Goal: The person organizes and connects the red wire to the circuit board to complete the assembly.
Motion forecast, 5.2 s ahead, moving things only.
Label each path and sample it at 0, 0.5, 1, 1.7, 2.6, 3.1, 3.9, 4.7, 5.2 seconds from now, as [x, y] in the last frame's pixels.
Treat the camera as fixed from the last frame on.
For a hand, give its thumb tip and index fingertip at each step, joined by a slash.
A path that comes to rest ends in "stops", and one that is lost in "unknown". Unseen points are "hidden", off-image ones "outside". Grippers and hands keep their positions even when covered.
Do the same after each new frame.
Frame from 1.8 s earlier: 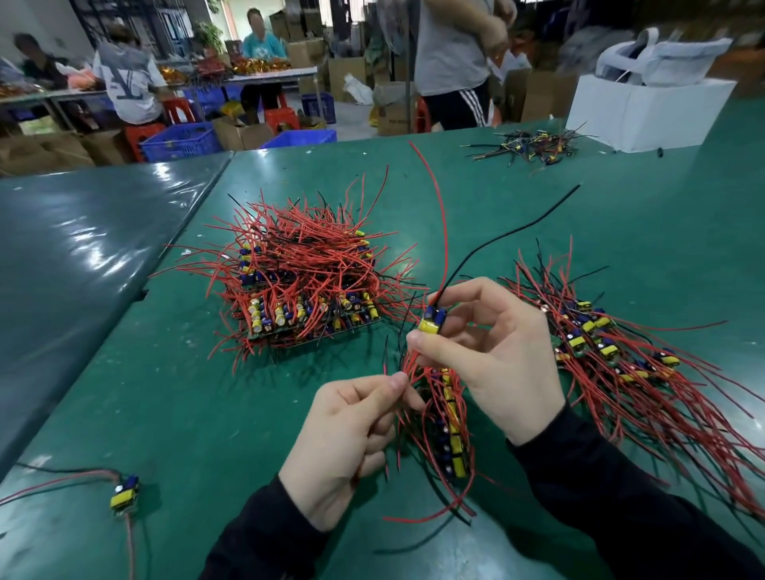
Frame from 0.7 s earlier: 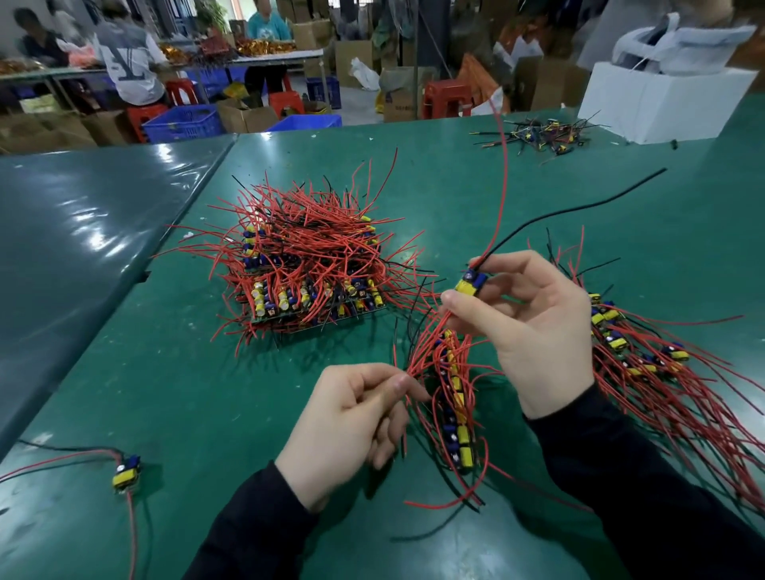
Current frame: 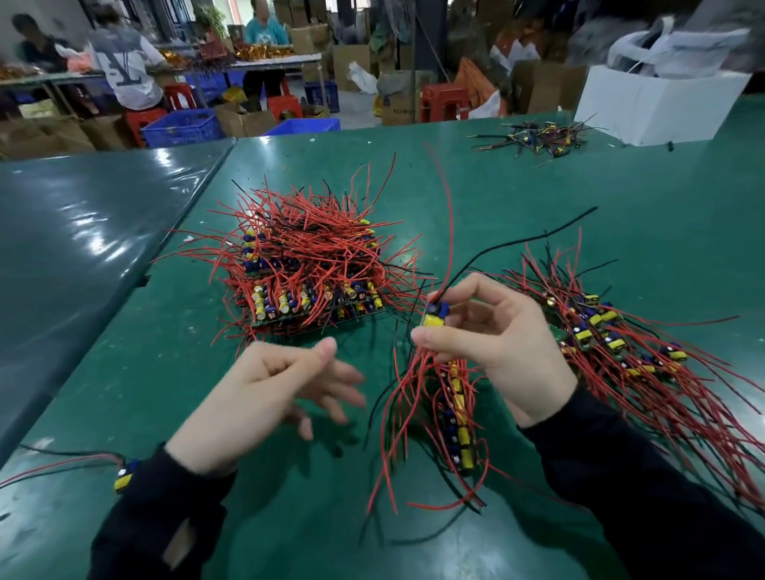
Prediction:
small circuit board with red and black wires: [435, 316] [411, 340] [423, 327] [462, 290] [485, 265] [595, 324] hidden hidden hidden
strip of joined circuit boards with red wires: [458, 413] [458, 413] [458, 413] [458, 413] [458, 413] [458, 413] [450, 416] [401, 395] [404, 387]
left hand: [335, 353]/[364, 391] [401, 377]/[415, 403] [400, 377]/[415, 396] [408, 376]/[420, 403] [414, 390]/[418, 416] [389, 360]/[400, 398] [361, 372]/[378, 379] [367, 354]/[374, 348] [357, 349]/[378, 351]
right hand: [418, 344]/[443, 314] [387, 363]/[417, 334] [401, 346]/[431, 322] [434, 308]/[467, 288] [453, 289]/[477, 255] [590, 333]/[588, 309] [455, 388]/[455, 368] [380, 399]/[384, 366] [371, 374]/[381, 391]

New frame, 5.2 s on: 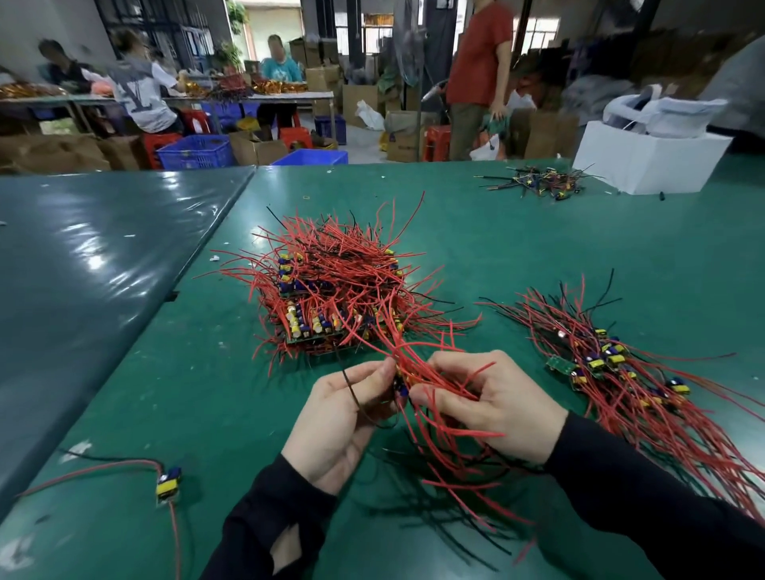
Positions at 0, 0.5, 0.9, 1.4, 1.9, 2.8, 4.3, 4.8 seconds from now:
strip of joined circuit boards with red wires: [448, 401] [482, 385] [509, 384] stops
small circuit board with red and black wires: [396, 380] [355, 357] [370, 352] [424, 416] [431, 382] [429, 410] [430, 446] [447, 448]
left hand: [396, 367]/[414, 370] [355, 347]/[365, 352] [378, 367]/[389, 355] [425, 438]/[411, 403] [427, 409]/[431, 375] [419, 384]/[423, 387] [395, 371]/[396, 373] [372, 371]/[380, 353]
right hand: [409, 391]/[420, 406] [438, 371]/[444, 378] [497, 287]/[475, 275] [409, 409]/[415, 408] [433, 381]/[432, 371] [417, 437]/[424, 416] [404, 438]/[419, 443] [420, 433]/[428, 442]

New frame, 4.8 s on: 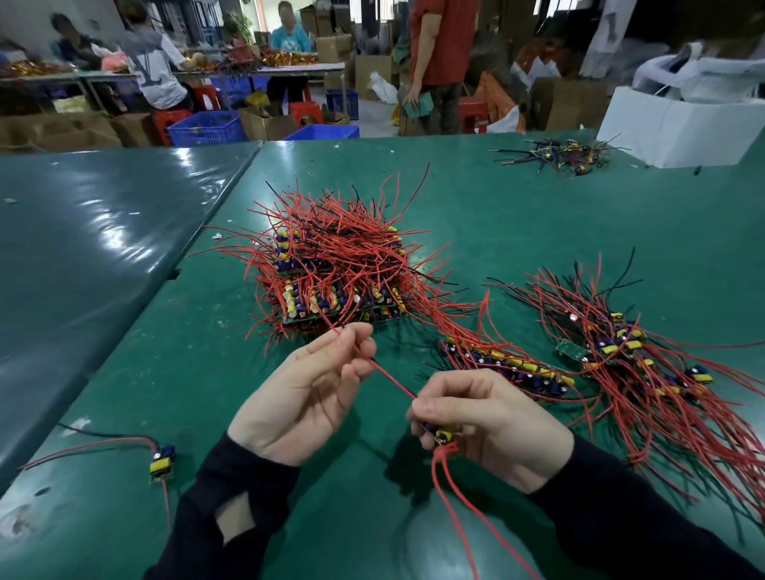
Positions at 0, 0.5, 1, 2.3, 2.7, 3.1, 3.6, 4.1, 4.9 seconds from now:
small circuit board with red and black wires: [439, 434] [417, 452] [419, 454] [455, 382] [456, 376] [449, 366] [472, 337] [451, 361] [472, 332]
left hand: [357, 352]/[372, 333] [352, 334]/[367, 328] [337, 317]/[351, 314] [452, 414]/[461, 425] [467, 429]/[473, 430] [460, 423]/[464, 424] [471, 409]/[447, 420] [447, 421]/[477, 439] [461, 425]/[468, 432]
right hand: [411, 417]/[419, 427] [387, 442]/[405, 444] [390, 449]/[405, 450] [433, 366]/[439, 368] [442, 357]/[443, 361] [442, 400]/[431, 363] [448, 358]/[466, 329] [430, 400]/[436, 349] [454, 361]/[459, 326]

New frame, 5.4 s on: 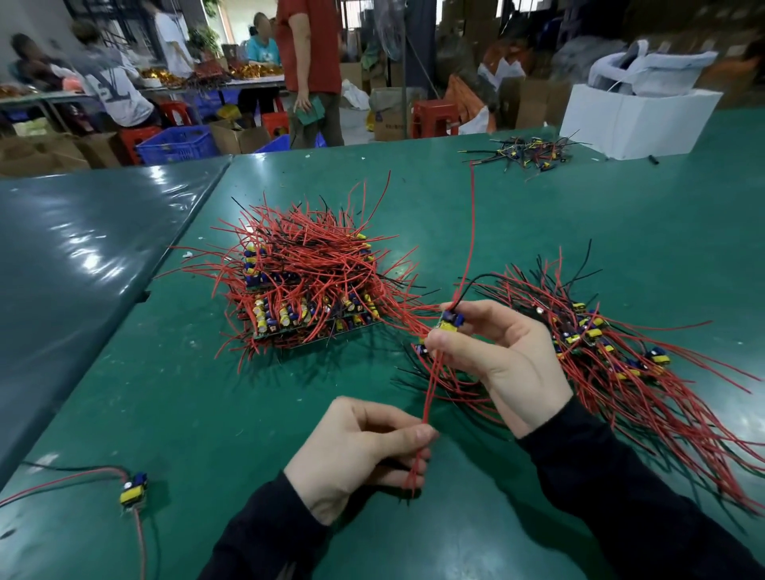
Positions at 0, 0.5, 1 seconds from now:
small circuit board with red and black wires: [449, 323] [451, 322] [397, 432]
left hand: [438, 444]/[437, 450] [427, 443]/[424, 449] [392, 368]/[400, 374]
right hand: [437, 346]/[442, 314] [437, 341]/[439, 315] [397, 467]/[393, 441]

